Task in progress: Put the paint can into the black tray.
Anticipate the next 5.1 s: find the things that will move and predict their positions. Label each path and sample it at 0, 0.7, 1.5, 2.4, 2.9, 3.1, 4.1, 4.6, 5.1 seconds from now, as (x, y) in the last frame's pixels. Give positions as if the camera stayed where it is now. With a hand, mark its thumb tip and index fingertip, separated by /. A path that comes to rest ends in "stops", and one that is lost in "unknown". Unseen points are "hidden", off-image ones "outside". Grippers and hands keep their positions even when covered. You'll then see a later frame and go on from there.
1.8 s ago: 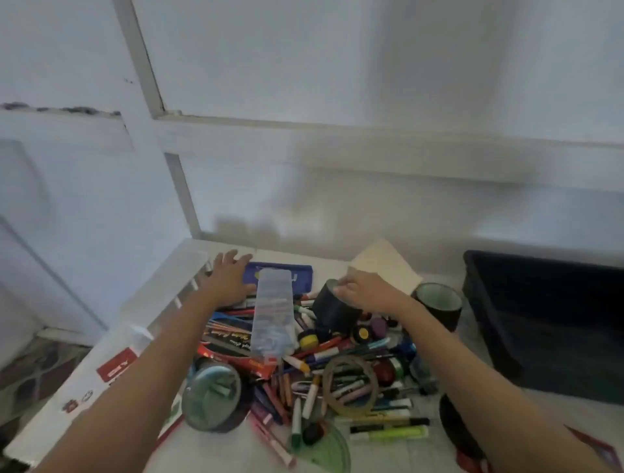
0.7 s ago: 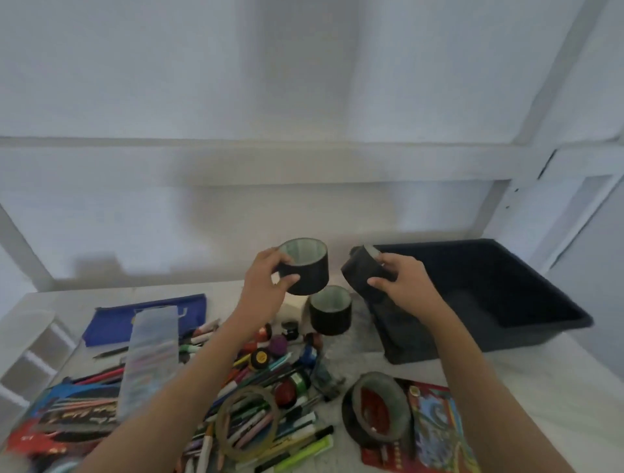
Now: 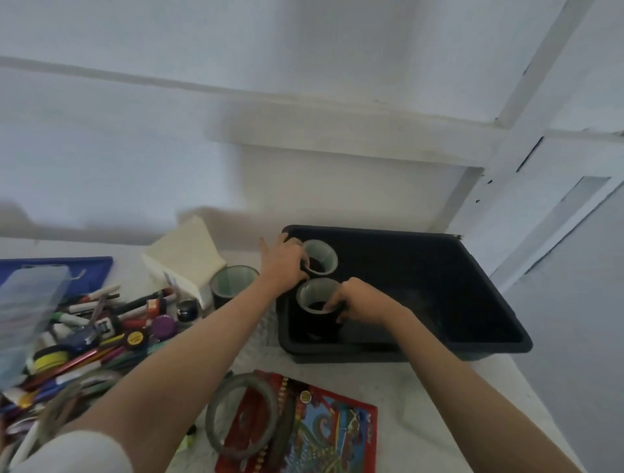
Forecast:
black tape roll: outside outside outside outside (126, 329) (264, 285) (355, 263) stops
black tape roll: (242, 415) (242, 415) (242, 415) (240, 415) (303, 328) (369, 293) (363, 300) stops
left hand: (306, 274)/(305, 266) (303, 266)/(306, 253) outside outside (120, 360)/(124, 338) (255, 308)/(260, 290) (340, 273)/(357, 268) (317, 267)/(341, 248) (131, 394)/(121, 365)
right hand: (341, 318)/(324, 309) (316, 311)/(319, 293) (79, 427)/(84, 423) (231, 464)/(237, 436) (292, 372)/(295, 359) (365, 330)/(366, 310) (378, 320)/(365, 312) (350, 289)/(351, 292) (238, 305)/(241, 283)

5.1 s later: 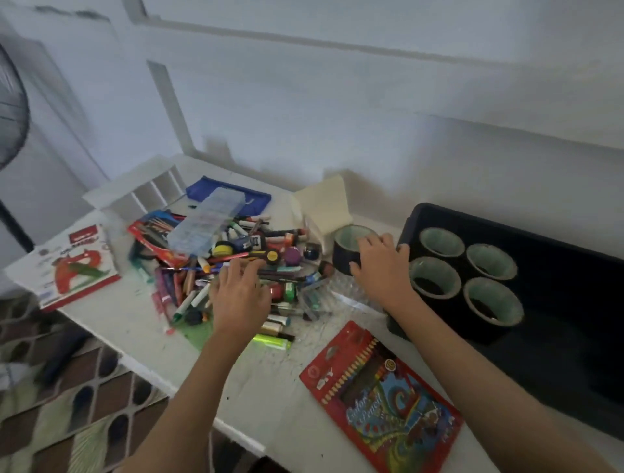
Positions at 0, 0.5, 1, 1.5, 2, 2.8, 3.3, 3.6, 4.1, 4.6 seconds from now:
black tape roll: (353, 250) (356, 241) (508, 235) (605, 282) (553, 280) (544, 281) (541, 278) (548, 280) stops
thin clear yellowish tape roll: (233, 284) (234, 277) (417, 243) (558, 332) (542, 335) (540, 333) (535, 336) stops
transparent plastic box: (207, 221) (207, 221) (207, 221) (207, 221) (207, 221) (207, 221) (207, 221) (207, 221) (217, 212) (210, 196)
left hand: (260, 291)/(259, 268) (244, 291)/(241, 290) (415, 260)/(410, 256) (539, 330)/(544, 332) (525, 340)/(516, 331) (526, 341)/(510, 325) (533, 297)/(545, 301) (426, 247)/(438, 248) (214, 237)/(204, 217) (172, 214)/(182, 202)
right hand: (352, 258)/(360, 241) (350, 249)/(359, 247) (497, 250)/(505, 237) (585, 295)/(602, 290) (552, 293)/(568, 276) (557, 279)/(579, 266) (566, 279)/(563, 265) (489, 272)/(478, 268) (277, 255)/(267, 251) (237, 263)/(227, 257)

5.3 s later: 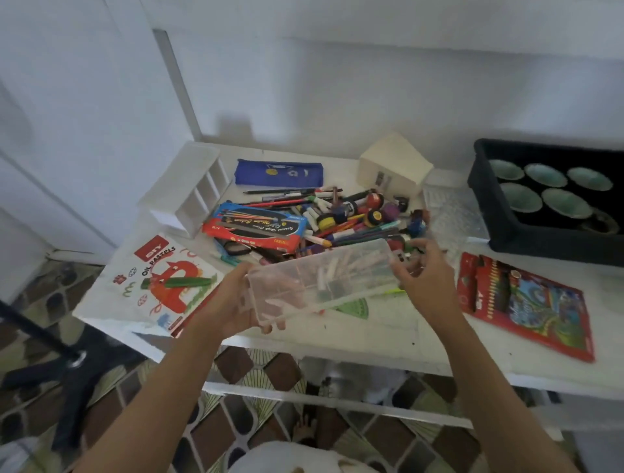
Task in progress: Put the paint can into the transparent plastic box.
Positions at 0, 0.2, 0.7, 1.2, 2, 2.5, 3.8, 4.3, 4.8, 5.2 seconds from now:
transparent plastic box: (324, 281) (338, 317) (355, 331) (342, 321) (307, 318) stops
yellow paint can: (327, 221) (327, 221) (327, 221) (327, 221) (316, 244) (308, 261) (265, 323) stops
dark blue paint can: (338, 212) (338, 212) (338, 212) (338, 212) hidden hidden hidden (338, 208) (315, 251) (276, 301)
left hand: (264, 267)/(302, 290) (269, 286)/(289, 299) (316, 370)/(295, 304) (302, 351)/(283, 297) (267, 341)/(271, 285) (264, 343)/(270, 285) (268, 341)/(270, 284) (273, 339)/(267, 281) (286, 335)/(265, 284) (287, 339)/(264, 285)
right hand: (393, 260)/(404, 244) (406, 302)/(407, 282) (421, 328)/(421, 317) (407, 308)/(409, 303) (318, 221)/(324, 210) (300, 262)/(311, 242) (320, 240)/(319, 240) (332, 217)/(339, 204) (312, 265)/(297, 246) (283, 310)/(263, 294)

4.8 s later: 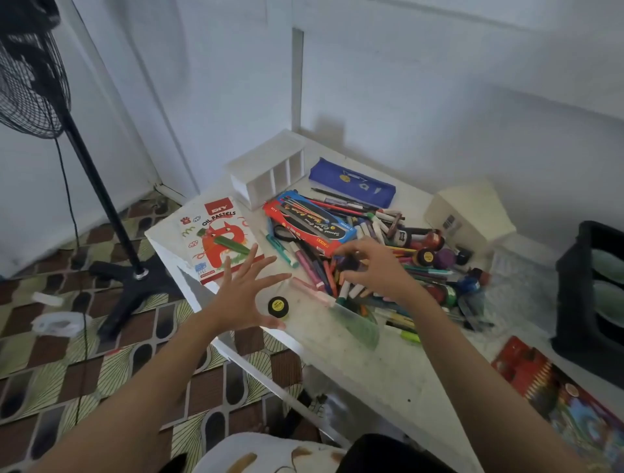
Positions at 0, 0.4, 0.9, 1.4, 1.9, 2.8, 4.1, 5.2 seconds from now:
dark blue paint can: (348, 261) (296, 292) (291, 290) (292, 290) (298, 291) stops
white-labelled paint can: hidden hidden hidden hidden hidden (394, 243) (308, 320) (308, 320)
red paint can: (436, 295) (436, 295) (436, 295) (436, 295) (436, 295) (436, 295) hidden (324, 295)
right hand: (340, 274)/(334, 251) (298, 303)/(287, 281) (293, 299)/(287, 277) (291, 295)/(289, 277) (337, 246)/(336, 233) (361, 245)/(381, 238) (419, 295)/(415, 279) (307, 304)/(320, 291)

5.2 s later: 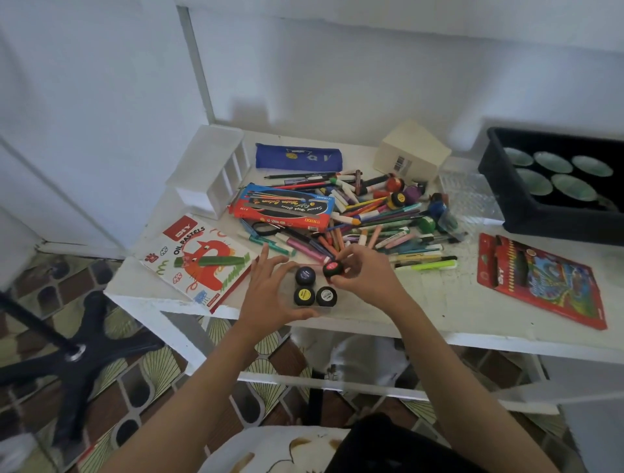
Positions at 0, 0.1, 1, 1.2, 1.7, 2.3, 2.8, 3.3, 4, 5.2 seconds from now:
amber-labelled paint can: (398, 199) (398, 199) (398, 199) (398, 199) (398, 199) (393, 198) (368, 280) (360, 298) stops
purple paint can: (411, 194) (411, 194) (411, 194) (411, 194) (411, 194) (411, 194) (411, 194) (411, 194) (412, 193) (361, 277)
left hand: (319, 307)/(297, 266) (319, 309)/(296, 265) (319, 307)/(297, 265) (318, 308)/(295, 266) (325, 307)/(302, 266) (335, 307)/(313, 262) (337, 307)/(314, 263) stops
right hand: (331, 280)/(337, 264) (328, 282)/(335, 266) (324, 276)/(329, 269) (324, 275)/(335, 272) (354, 237)/(361, 250) (388, 205)/(395, 188) (363, 292)/(356, 276) (356, 292)/(351, 285) (410, 200)/(406, 188) (363, 287)/(346, 271)

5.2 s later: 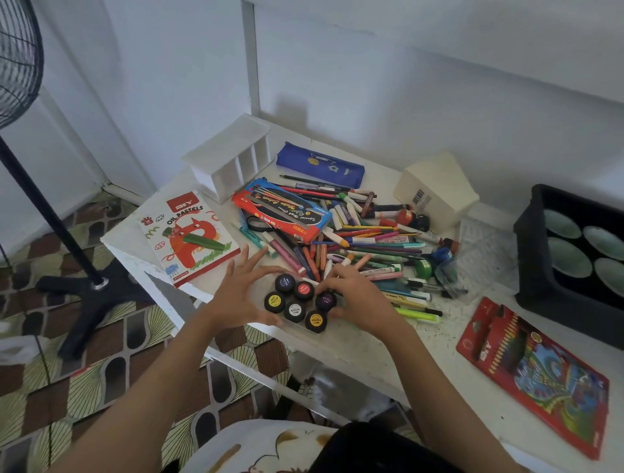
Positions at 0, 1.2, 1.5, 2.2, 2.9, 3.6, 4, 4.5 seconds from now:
orange paint can: (405, 217) (405, 218) (404, 218) (355, 289) (339, 330) stops
left hand: (285, 321)/(288, 272) (287, 319)/(288, 268) (286, 318)/(287, 270) (284, 321)/(289, 268) (286, 322)/(284, 271) (289, 325)/(286, 268) (295, 315)/(282, 264) (299, 317)/(293, 267)
right hand: (325, 310)/(314, 289) (415, 225)/(410, 205) (404, 222)/(404, 206) (345, 300)/(346, 280) (330, 332)/(333, 314) (423, 273)/(426, 260) (420, 265)/(424, 252) (415, 267)/(420, 255)

